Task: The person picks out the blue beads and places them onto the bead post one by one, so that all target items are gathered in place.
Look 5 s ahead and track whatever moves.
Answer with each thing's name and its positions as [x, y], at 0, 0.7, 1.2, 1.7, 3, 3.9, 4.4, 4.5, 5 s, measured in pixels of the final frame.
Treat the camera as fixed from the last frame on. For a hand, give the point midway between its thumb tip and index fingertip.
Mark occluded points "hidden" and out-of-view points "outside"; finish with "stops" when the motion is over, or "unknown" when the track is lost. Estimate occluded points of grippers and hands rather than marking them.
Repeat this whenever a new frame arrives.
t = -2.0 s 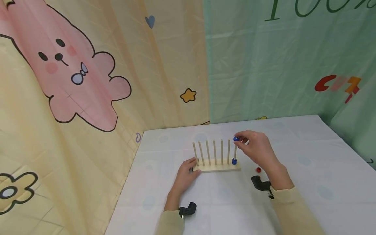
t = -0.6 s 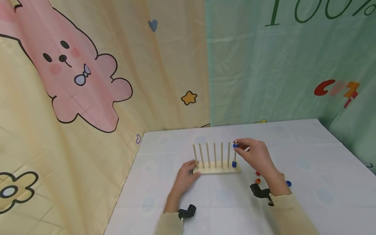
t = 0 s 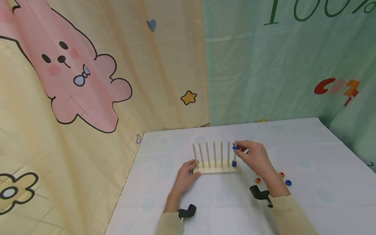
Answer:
blue bead: [235, 148] [235, 150] [235, 153] [235, 157] [235, 161] stops
right hand: [234, 149] [234, 152] [234, 154] [233, 157] [233, 164] [240, 160] [254, 159] [258, 159] [263, 165]

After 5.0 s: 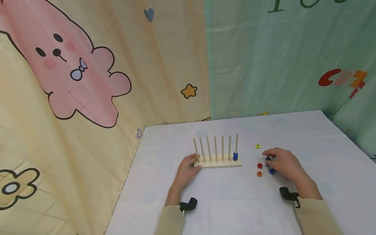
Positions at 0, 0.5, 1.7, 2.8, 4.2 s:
blue bead: [268, 159] [268, 159] [267, 158] [263, 152] [246, 143]
right hand: [265, 160] [266, 162] [265, 161] [262, 155] [244, 145]

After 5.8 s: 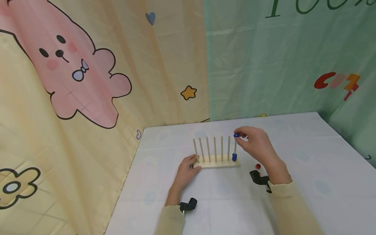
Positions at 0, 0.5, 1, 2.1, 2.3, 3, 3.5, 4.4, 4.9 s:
blue bead: [236, 135] [236, 136] [236, 138] [236, 143] [236, 144] [235, 147] [235, 149] [235, 153] [235, 154]
right hand: [234, 137] [234, 138] [234, 140] [235, 144] [235, 146] [234, 149] [234, 150] [234, 154] [233, 155]

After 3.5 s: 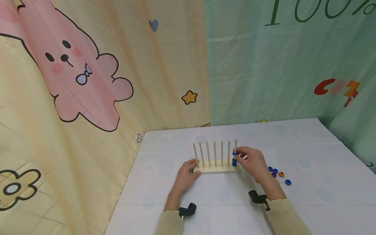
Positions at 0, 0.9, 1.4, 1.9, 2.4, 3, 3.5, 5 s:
right hand: [234, 155] [234, 158] [233, 159] [233, 158] [241, 155] [255, 158] [263, 164] [266, 178]

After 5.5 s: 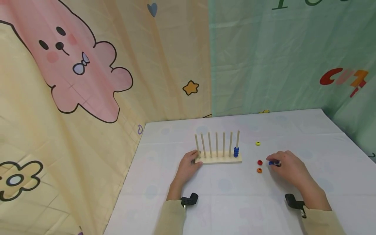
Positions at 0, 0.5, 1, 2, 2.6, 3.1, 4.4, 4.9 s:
blue bead: [271, 163] [269, 158] [266, 155] [262, 151] [259, 147] [256, 143] [249, 131] [241, 132]
right hand: [269, 165] [266, 161] [264, 158] [260, 155] [257, 151] [254, 147] [245, 134] [238, 134]

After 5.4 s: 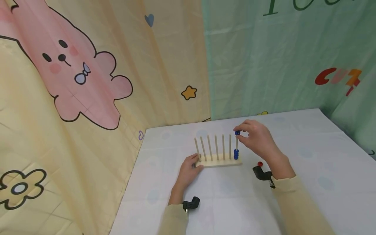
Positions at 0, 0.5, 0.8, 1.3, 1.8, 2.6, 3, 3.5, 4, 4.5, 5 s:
blue bead: [237, 133] [238, 133] [237, 134] [237, 136] [237, 139] [237, 143] [237, 144] [237, 146] stops
right hand: [235, 136] [234, 136] [235, 137] [235, 138] [235, 142] [235, 146] [235, 148] [235, 150] [234, 152] [235, 151] [241, 148]

